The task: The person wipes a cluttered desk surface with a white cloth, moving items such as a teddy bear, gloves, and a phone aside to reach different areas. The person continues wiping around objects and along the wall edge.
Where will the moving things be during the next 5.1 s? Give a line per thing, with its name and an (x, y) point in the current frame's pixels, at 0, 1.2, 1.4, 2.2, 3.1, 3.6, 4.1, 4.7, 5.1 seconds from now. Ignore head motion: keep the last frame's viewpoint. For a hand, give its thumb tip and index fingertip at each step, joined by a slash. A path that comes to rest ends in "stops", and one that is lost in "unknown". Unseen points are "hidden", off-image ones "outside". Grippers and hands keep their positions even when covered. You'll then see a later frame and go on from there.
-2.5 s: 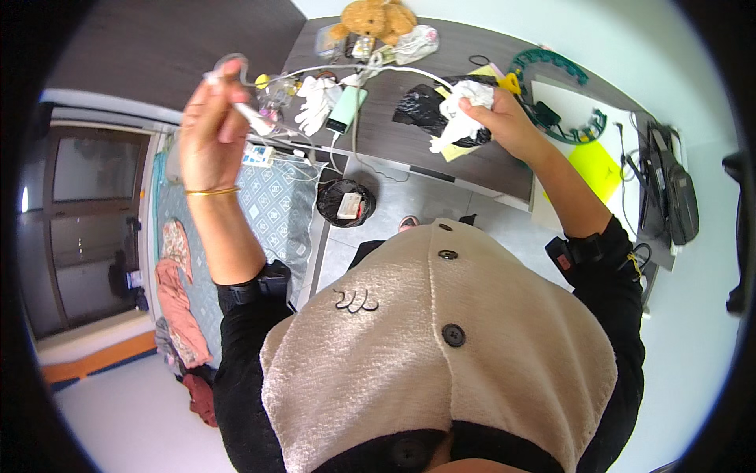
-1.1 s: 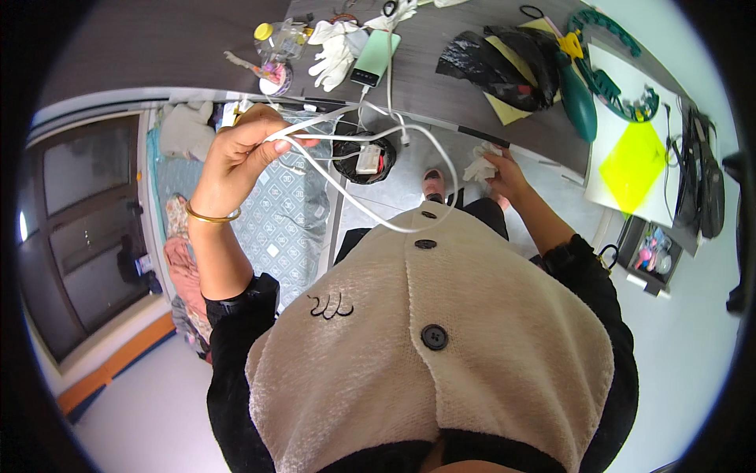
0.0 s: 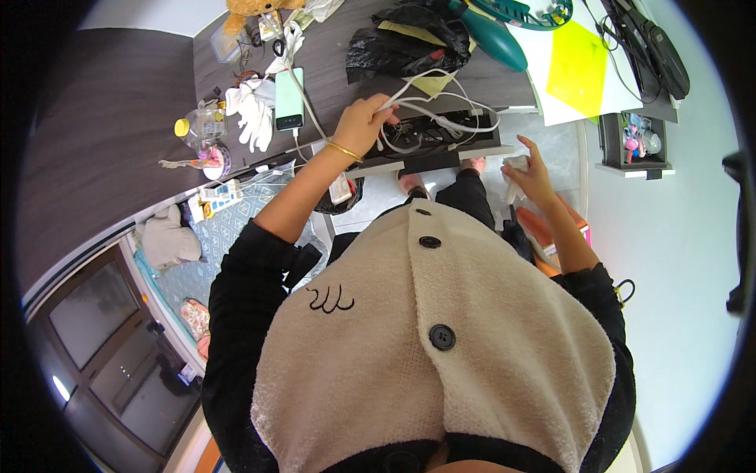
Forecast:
white charging cable: (435, 109) (434, 152) (435, 145) (433, 140) hidden hidden hidden hidden hidden
white wiping cloth: (515, 173) (492, 204) (492, 204) (500, 195) (485, 137) (486, 130) (502, 90) (489, 88) (455, 88)
wide desk drawer: (435, 142) (425, 163) (426, 163) (422, 152) (421, 120) (421, 118) (421, 120) hidden hidden
left hand: (391, 112)/(394, 109) (393, 136)/(387, 137) (395, 132)/(388, 129) (348, 166)/(349, 161) (339, 145)/(340, 141) (363, 142)/(356, 127) (368, 144)/(358, 130) (420, 128)/(432, 113) (432, 125)/(436, 102)
right hand: (506, 168)/(510, 150) (479, 190)/(484, 180) (481, 193)/(488, 183) (496, 176)/(493, 183) (481, 120)/(480, 120) (486, 135)/(483, 112) (506, 94)/(513, 85) (498, 100)/(486, 86) (468, 105)/(454, 88)

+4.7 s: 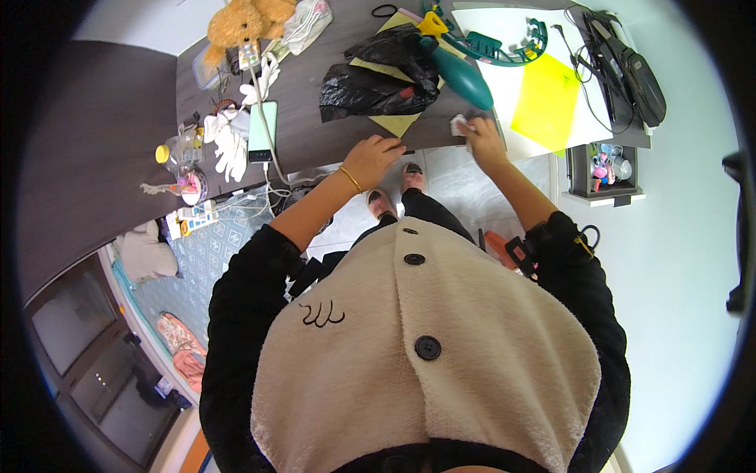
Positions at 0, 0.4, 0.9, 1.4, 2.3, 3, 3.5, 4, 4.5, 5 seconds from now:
white wiping cloth: (459, 124) (426, 124) (443, 109) (412, 133) (343, 126) (330, 115) (317, 81) (316, 70) (322, 113) (308, 110)
black plastic bag: (380, 79) (380, 79) (380, 79) (380, 79) (380, 79) (380, 79) (360, 53) stops
yellow paper sheet: (397, 112) (397, 112) (372, 86) (352, 54) stops
left hand: (391, 164)/(403, 149) (403, 160)/(408, 137) (375, 137)/(374, 111) (333, 156)/(334, 129) (308, 172)/(308, 136) (312, 171)/(310, 134) (315, 171)/(314, 134) (312, 160)/(316, 134) (310, 157)/(315, 134) (309, 160)/(309, 150)
right hand: (467, 135)/(457, 122) (438, 141)/(425, 124) (454, 132)/(443, 114) (428, 154)/(407, 142) (363, 141)/(342, 136) (343, 127)/(325, 120) (332, 95)/(319, 84) (324, 87)/(322, 79) (331, 125)/(317, 118) (321, 126)/(304, 118)

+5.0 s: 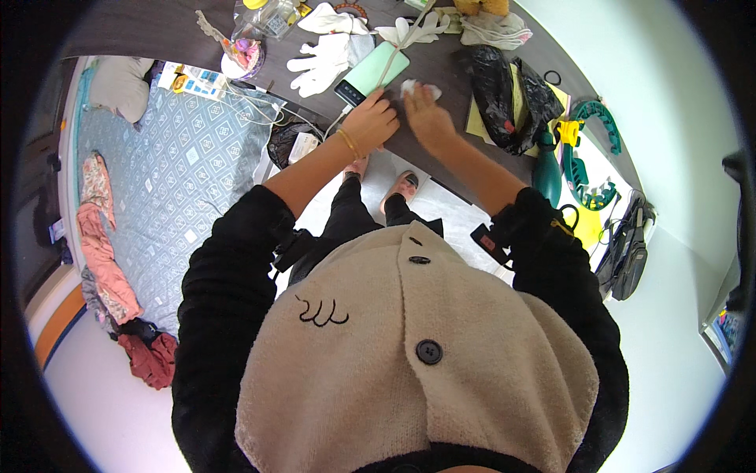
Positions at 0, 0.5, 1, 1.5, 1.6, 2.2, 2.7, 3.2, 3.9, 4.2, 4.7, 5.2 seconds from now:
white wiping cloth: (419, 90) (418, 82) (465, 141) (482, 121) (482, 121) (457, 104) (482, 139) (518, 143) (435, 139) (432, 119) (418, 99) (428, 80)
left hand: (384, 134)/(390, 125) (371, 149)/(369, 146) (416, 132)/(427, 105) (463, 115)/(462, 108) (459, 113)/(461, 107) (413, 80)/(429, 70) (429, 116)/(457, 97) (466, 133)/(482, 92) (412, 126)/(409, 111) (395, 108)/(389, 98) (345, 135)/(346, 129) (335, 130)/(336, 122)
right hand: (416, 113)/(408, 93) (418, 110)/(405, 92) (473, 150)/(469, 128) (510, 133)/(503, 121) (509, 133)/(500, 121) (507, 132)/(512, 132) (576, 133)/(577, 136) (567, 110)/(562, 104) (473, 153)/(474, 139) (473, 112)/(478, 99) (385, 97)/(427, 83) (409, 93)/(415, 63)

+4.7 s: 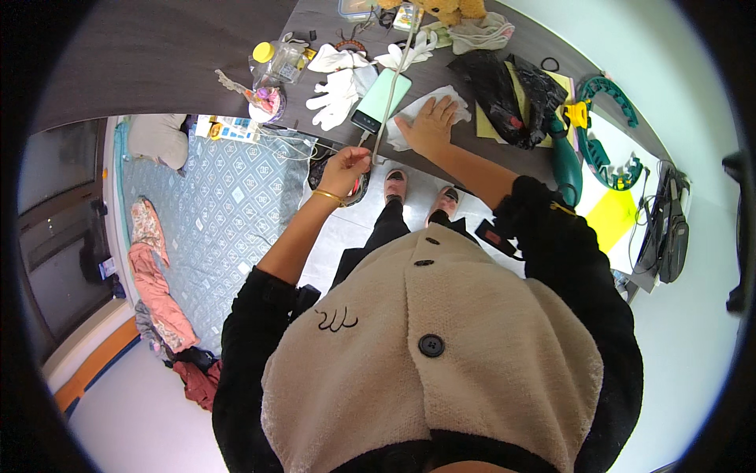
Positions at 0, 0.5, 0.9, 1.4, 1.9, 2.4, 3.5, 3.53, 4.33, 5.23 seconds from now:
white wiping cloth: (430, 115) (434, 95) (433, 88) (437, 95) (434, 129) (438, 134) (513, 168) (508, 163) (568, 205) (543, 175)
left hand: (367, 158)/(369, 153) (359, 155)/(359, 148) (367, 148)/(366, 139) (381, 145)/(351, 112) (384, 134)/(358, 108) (397, 130)/(385, 110) (472, 135)/(466, 119) (471, 134)/(465, 118) (458, 122)/(445, 115) (374, 54)/(367, 34)
right hand: (400, 119)/(435, 98) (420, 111)/(418, 82) (424, 102)/(419, 75) (429, 108)/(428, 82) (429, 153)/(423, 126) (440, 157)/(431, 131) (503, 187)/(514, 163) (500, 186)/(509, 162) (575, 217)/(573, 199) (563, 178)/(549, 172)

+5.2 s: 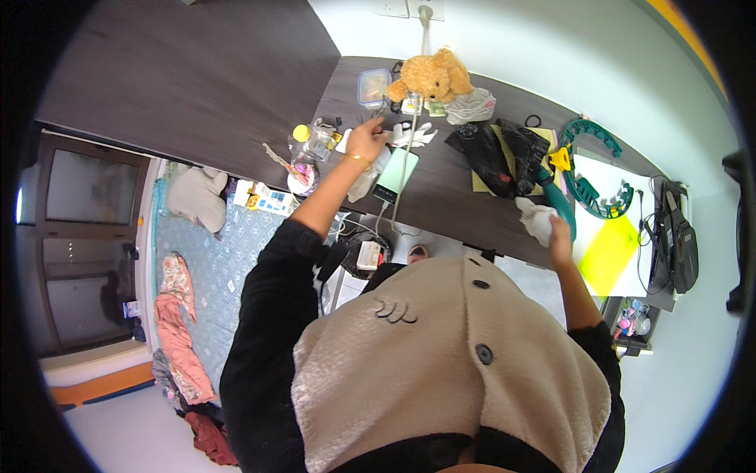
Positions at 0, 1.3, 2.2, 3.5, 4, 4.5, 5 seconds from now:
white wiping cloth: (536, 220) (566, 313) (570, 262) (567, 226) (535, 126) (500, 85) (477, 110)
tan teddy bear: (430, 78) (465, 67) (431, 177) (442, 158) (415, 147) stops
whitish mesh pouch: (470, 106) (470, 106) (470, 106) (470, 106) (470, 106) (470, 106) (457, 122)
left hand: (387, 136)/(381, 120) (432, 55)/(429, 56) (414, 151)/(412, 146) (435, 177)/(426, 137) (407, 173)/(399, 133) (364, 196)/(353, 182) (371, 201)/(358, 185)
right hand: (553, 217)/(542, 216) (581, 318)/(573, 307) (588, 263)/(577, 257) (585, 222)/(571, 218) (550, 117)/(540, 120) (493, 85)/(503, 88) (478, 120)/(480, 107)

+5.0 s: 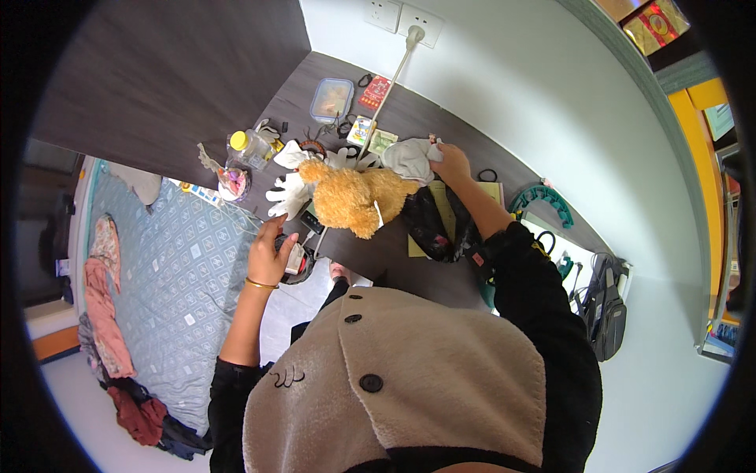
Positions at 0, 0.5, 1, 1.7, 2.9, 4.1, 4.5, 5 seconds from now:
white wiping cloth: (435, 149) (445, 136) (446, 135) (443, 131) (499, 161) (467, 144) (512, 181) (439, 119)
left hand: (295, 237)/(285, 217) (297, 244)/(285, 224) (308, 247)/(298, 226) (305, 244)/(296, 227) (319, 232)/(320, 205) (316, 231)/(317, 202) stops
right hand: (432, 160)/(439, 146) (444, 135)/(446, 129) (447, 132)/(450, 122) (442, 125)/(441, 118) (482, 166)/(493, 150) (454, 161)/(457, 142) (497, 176)/(514, 170) (425, 133)/(428, 117)

